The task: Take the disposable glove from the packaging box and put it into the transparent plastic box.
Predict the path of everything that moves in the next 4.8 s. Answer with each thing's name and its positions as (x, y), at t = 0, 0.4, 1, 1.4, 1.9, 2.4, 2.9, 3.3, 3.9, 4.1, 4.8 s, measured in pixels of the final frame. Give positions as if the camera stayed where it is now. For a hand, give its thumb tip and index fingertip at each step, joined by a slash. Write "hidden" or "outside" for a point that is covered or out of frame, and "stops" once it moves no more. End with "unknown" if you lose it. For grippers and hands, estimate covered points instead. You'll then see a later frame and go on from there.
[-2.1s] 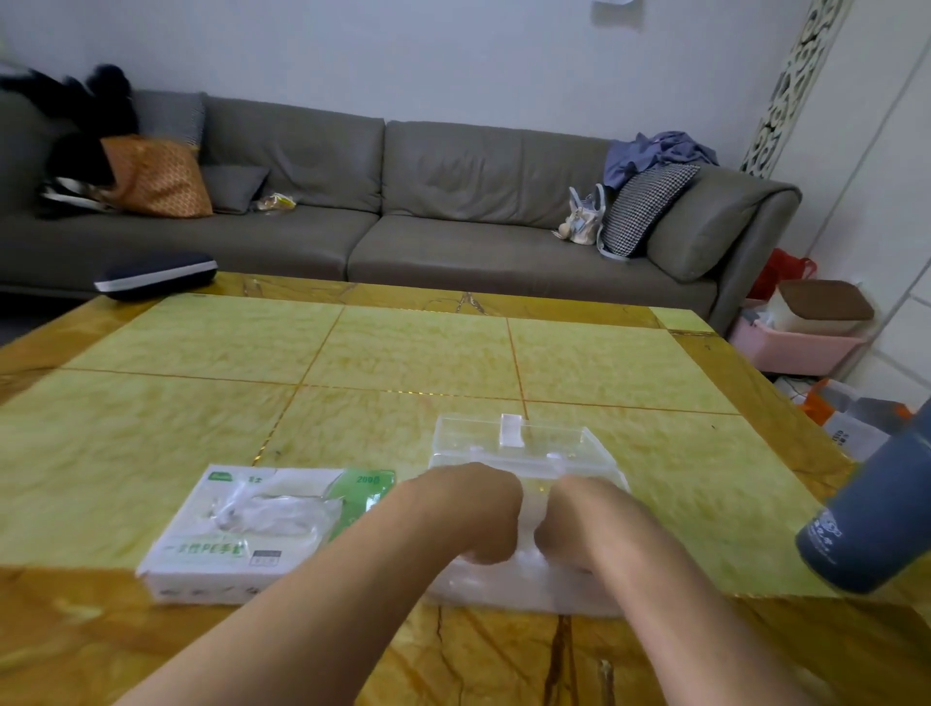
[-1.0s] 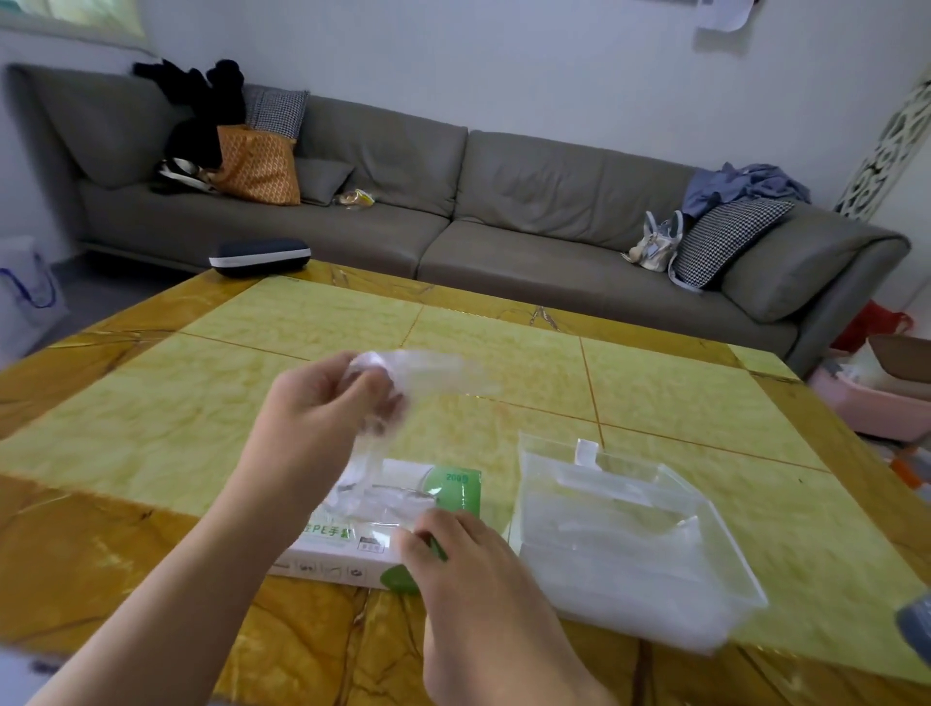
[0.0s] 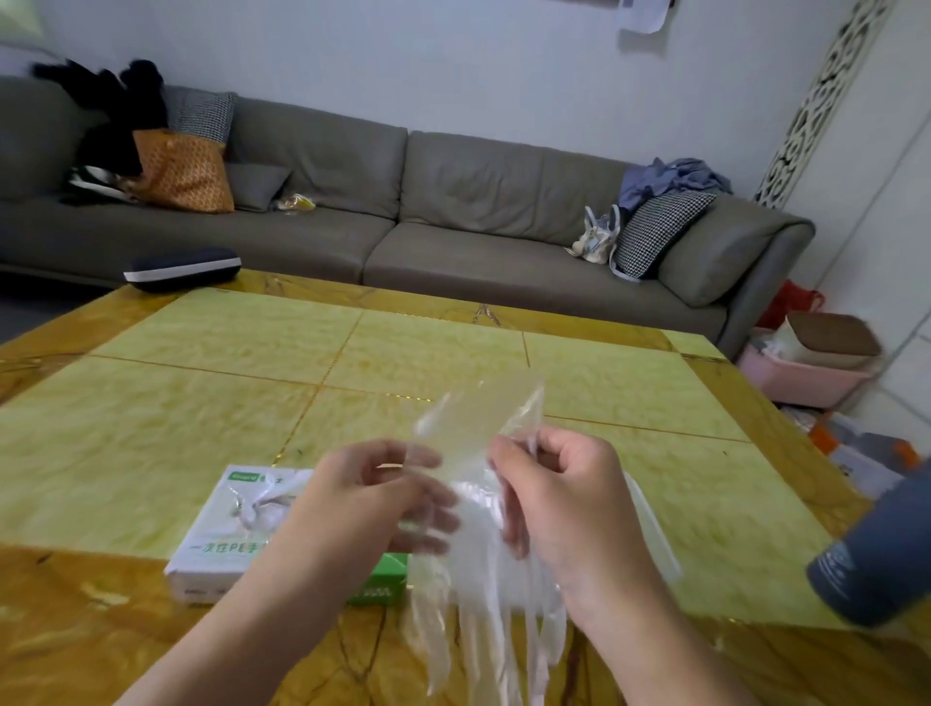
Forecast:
clear disposable glove: (483, 524) (483, 532) (487, 578) (511, 560) (571, 521) (599, 549) (600, 561) (569, 572) (565, 579) (564, 579) (537, 577)
left hand: (418, 488)/(434, 471) (418, 460)/(425, 471) (440, 503)/(455, 508) (455, 493)/(455, 519) (511, 431)/(530, 416) (535, 542)/(560, 552) (542, 579)/(548, 555) (540, 540)/(553, 547) (541, 569)/(549, 548) (515, 570)/(510, 565) (454, 469)/(486, 475)
right hand: (499, 445)/(515, 494) (494, 456)/(500, 497) (523, 458)/(522, 478) (577, 438)/(575, 460) (633, 464)/(624, 489) (631, 488)/(638, 501) (605, 478)/(598, 469) (571, 557)/(573, 558) (550, 588)/(558, 583) (563, 594)/(569, 601) (592, 535)/(564, 541)

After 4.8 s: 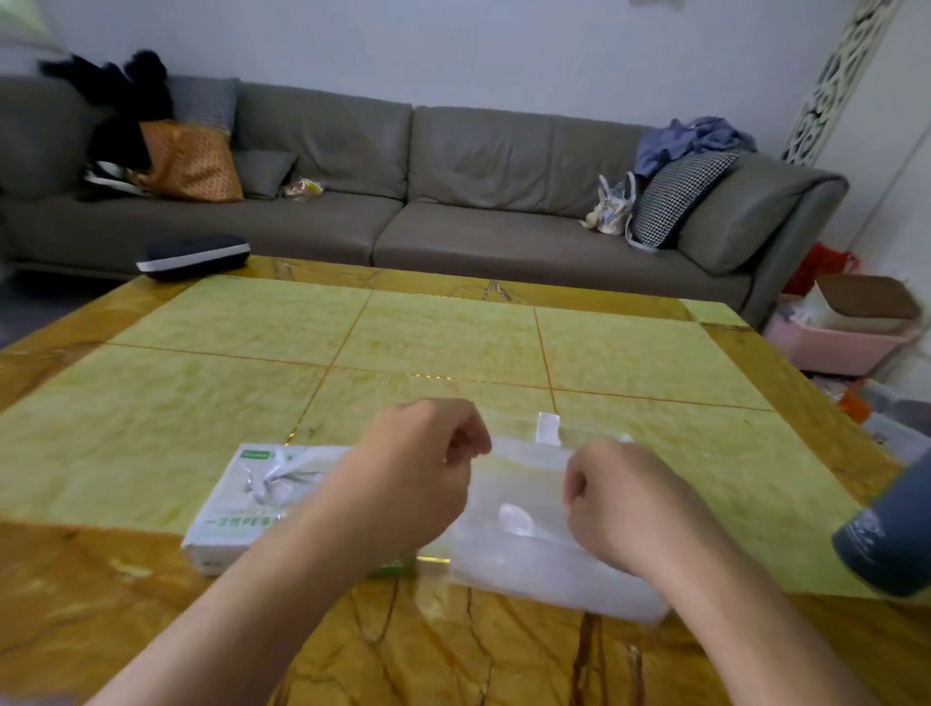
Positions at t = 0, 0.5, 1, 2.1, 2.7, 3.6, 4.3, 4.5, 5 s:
white and green glove packaging box: (298, 509) (324, 514) (319, 507) (317, 512) (317, 514) (322, 515) (293, 536) (284, 540) (325, 526)
clear disposable glove: (284, 483) (356, 487) (365, 486) (317, 474) (339, 466) (361, 452) (363, 436) (364, 431) (368, 452)
left hand: (459, 440)/(492, 446) (313, 492)/(320, 493) (327, 465)/(336, 477) (303, 407)/(310, 399) (327, 445)/(329, 462) (345, 420)/(351, 438) (350, 398)/(354, 445) (347, 459)/(338, 458) (307, 474)/(319, 484)
right hand: (603, 504)/(575, 512) (368, 617)/(324, 519) (363, 589)/(313, 505) (355, 595)/(313, 514) (357, 598)/(313, 526) (374, 616)/(325, 510) (327, 480)/(350, 449) (373, 451)/(359, 471) (369, 416)/(355, 464)

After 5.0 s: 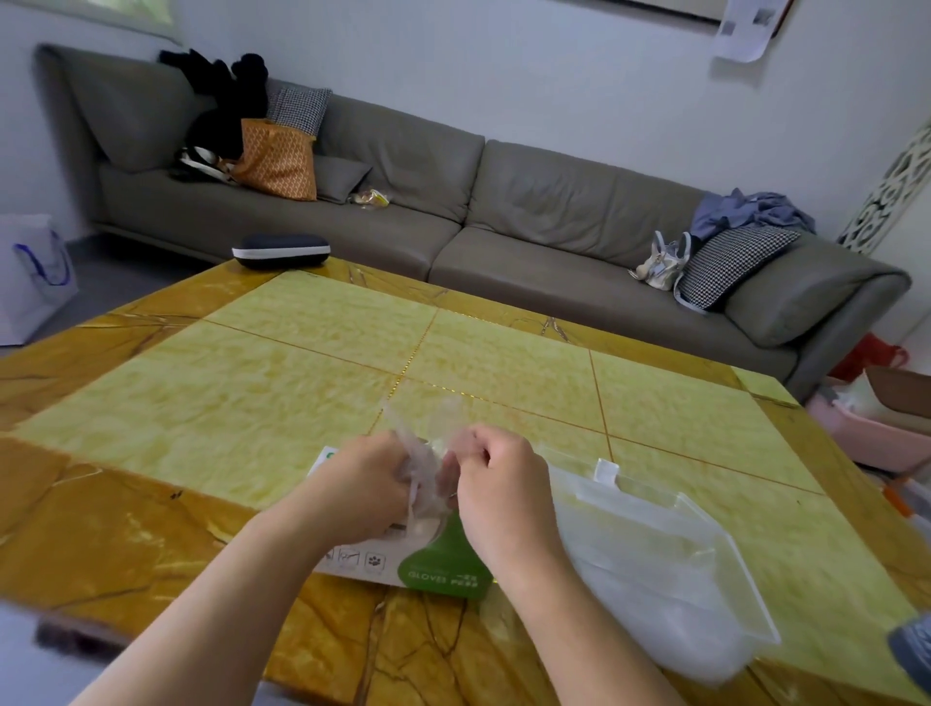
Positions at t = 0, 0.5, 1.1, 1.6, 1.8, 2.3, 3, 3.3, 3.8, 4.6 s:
white and green glove packaging box: (400, 531) (403, 525) (398, 521) (394, 521) (406, 524) (413, 532) (443, 526) stops
clear disposable glove: (433, 466) (458, 447) (443, 451) (422, 485) (427, 475) (421, 458) (618, 479) (634, 519) (625, 484) (742, 554)
left hand: (395, 479)/(408, 491) (448, 470)/(447, 468) (410, 506)/(417, 484) (409, 484)/(372, 442) (409, 494)/(390, 439) (409, 496)/(396, 439) (477, 384)/(482, 400) (550, 478)/(545, 457) (523, 429)/(517, 406) (659, 500)/(685, 510)
right hand: (472, 437)/(454, 479) (466, 438)/(442, 464) (453, 430)/(434, 463) (428, 530)/(413, 484) (450, 480)/(475, 496) (432, 451)/(431, 475) (577, 464)/(569, 368) (595, 520)/(598, 372) (682, 438)/(638, 464) (692, 515)/(690, 511)

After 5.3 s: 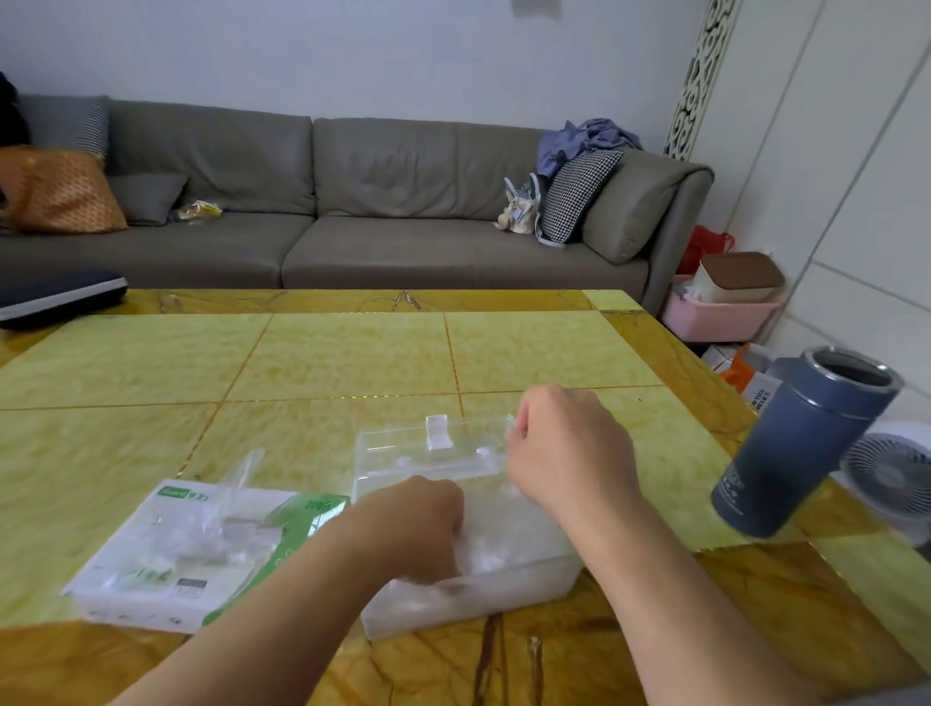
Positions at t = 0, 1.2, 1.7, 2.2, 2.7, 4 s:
white and green glove packaging box: (211, 558) (211, 558) (172, 580) (203, 555) (208, 558) (185, 590)
clear disposable glove: (492, 527) (397, 538) stops
clear disposable glove: (215, 521) (215, 521) (214, 516) (199, 481) (208, 550) (217, 504)
left hand: (446, 565)/(455, 530) (345, 490)/(388, 484) (198, 494)/(198, 508) (184, 456)/(190, 473) (222, 496)/(221, 511) (200, 487)/(207, 493)
right hand: (528, 433)/(527, 441) (498, 500)/(472, 502) (220, 610)/(187, 551) (256, 608)/(194, 561) (264, 642)/(195, 570) (246, 613)/(207, 570)

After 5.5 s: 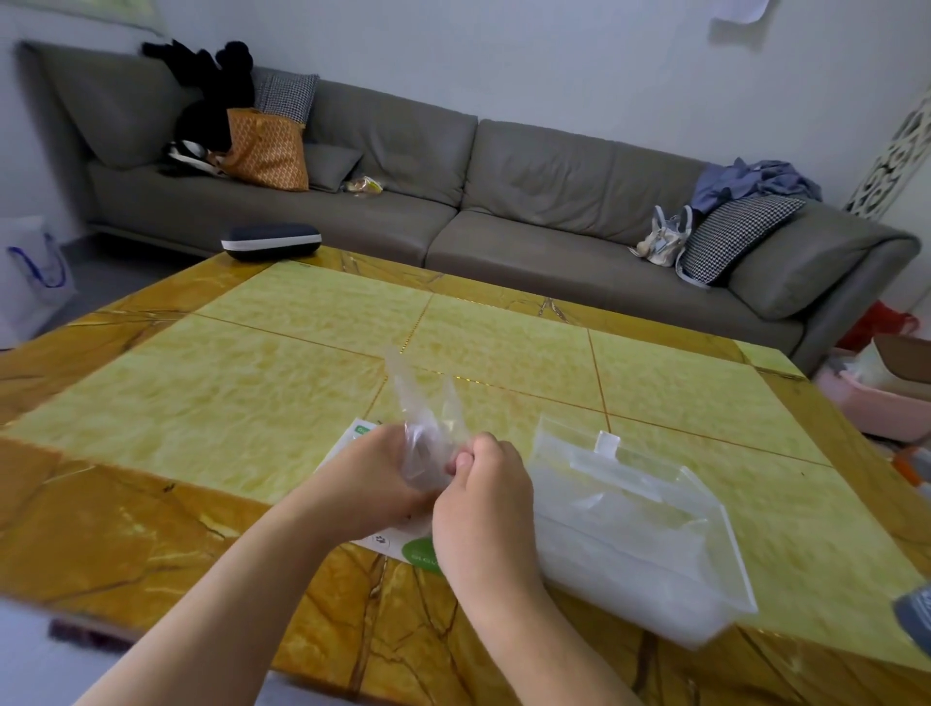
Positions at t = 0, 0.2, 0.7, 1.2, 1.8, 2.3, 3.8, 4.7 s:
white and green glove packaging box: (400, 505) (400, 510) (400, 500) (366, 484) stops
clear disposable glove: (433, 429) (431, 421) (441, 398) (568, 468) (715, 528) (716, 486) (793, 526) (715, 562)
clear disposable glove: hidden hidden (413, 440) (379, 430) stops
left hand: (459, 484)/(422, 496) (442, 491)/(409, 482) (447, 485)/(401, 469) (427, 460)/(432, 349) (616, 475)/(603, 490) (584, 415)/(577, 420) (670, 449)/(632, 449) (622, 546)/(626, 553)
right hand: (475, 451)/(451, 458) (472, 412)/(451, 427) (496, 360)/(466, 394) (650, 336)/(625, 369) (657, 389)/(633, 405) (693, 438)/(687, 437) (702, 470)/(709, 453) (719, 553)/(720, 553)

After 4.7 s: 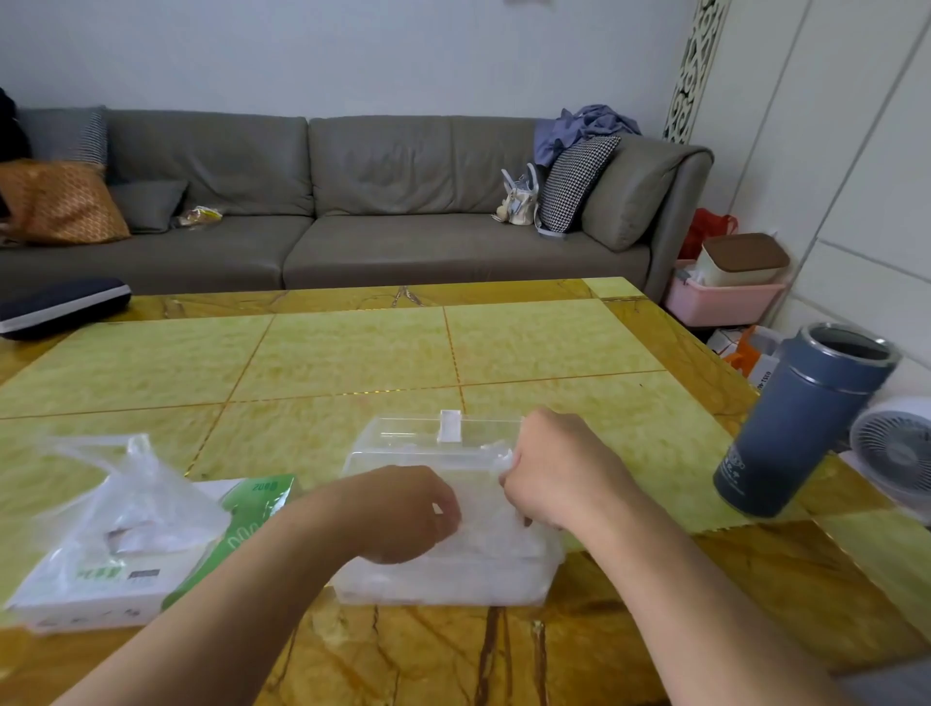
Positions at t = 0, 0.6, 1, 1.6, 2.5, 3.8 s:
white and green glove packaging box: (157, 555) (157, 555) (157, 555) (157, 555) (157, 555) (198, 558)
clear disposable glove: (480, 517) (466, 530) (440, 543) (425, 527) (288, 561) (288, 561)
clear disposable glove: (131, 502) (131, 502) (131, 502) (131, 502) (131, 502) (165, 494)
left hand: (450, 520)/(463, 523) (445, 550)/(456, 532) (452, 562)/(465, 529) (413, 551)/(418, 505) (276, 449)/(289, 431) (111, 510)/(182, 475)
right hand: (535, 493)/(534, 494) (497, 435)/(498, 430) (457, 546)/(456, 536) (452, 548)/(446, 545) (449, 461)/(444, 485) (225, 629)/(170, 574)

